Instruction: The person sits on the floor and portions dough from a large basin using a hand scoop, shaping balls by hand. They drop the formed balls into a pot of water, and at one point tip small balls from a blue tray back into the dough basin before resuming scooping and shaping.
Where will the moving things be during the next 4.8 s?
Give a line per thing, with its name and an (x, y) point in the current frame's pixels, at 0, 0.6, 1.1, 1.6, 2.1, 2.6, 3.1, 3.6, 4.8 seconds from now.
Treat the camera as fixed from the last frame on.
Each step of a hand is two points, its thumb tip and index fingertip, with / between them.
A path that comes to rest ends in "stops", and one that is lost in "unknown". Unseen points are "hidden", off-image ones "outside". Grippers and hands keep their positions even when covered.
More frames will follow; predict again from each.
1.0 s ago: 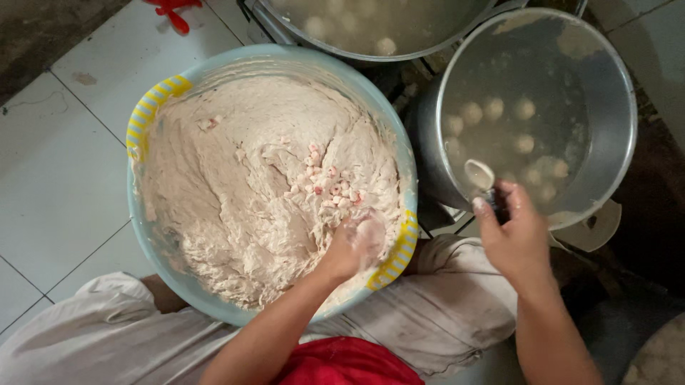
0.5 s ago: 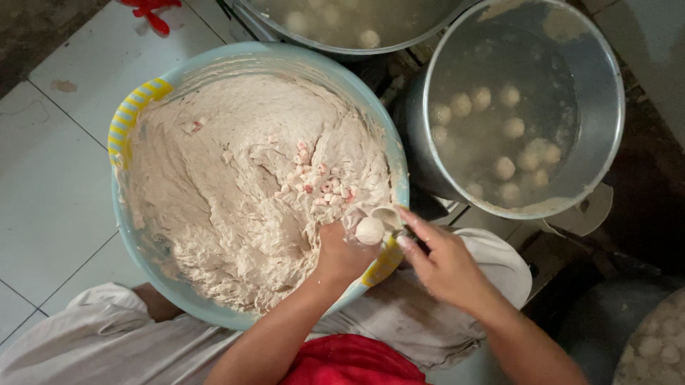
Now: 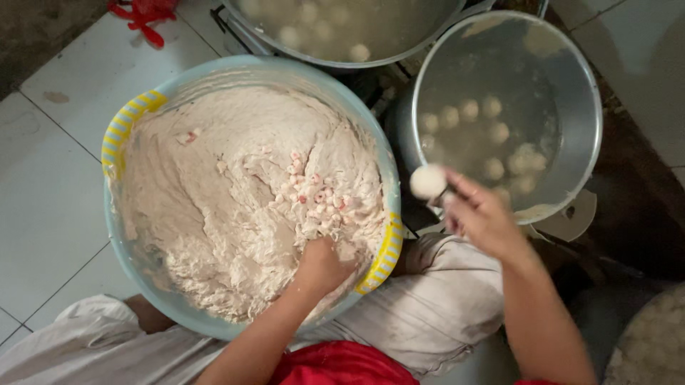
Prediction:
small metal scoop with black handle: (442, 195) (393, 234) (446, 193) (485, 171) (413, 221) (388, 255) (443, 209) (468, 157) (463, 162)
pale dough ball: hidden hidden hidden hidden (356, 236) (370, 246) (426, 188) hidden hidden
left hand: (359, 257)/(342, 249) (376, 246)/(367, 237) (349, 272)/(331, 265) (369, 245)/(355, 250) (378, 237)/(367, 236) (378, 257)/(365, 249) (339, 245)/(317, 242) (358, 232)/(354, 235) (365, 242)/(358, 248)
right hand: (446, 203)/(438, 171) (407, 246)/(401, 211) (435, 205)/(441, 186) (482, 186)/(493, 169) (420, 235)/(414, 222) (392, 262)/(378, 238) (448, 206)/(428, 192) (464, 163)/(468, 143) (461, 171)/(455, 158)

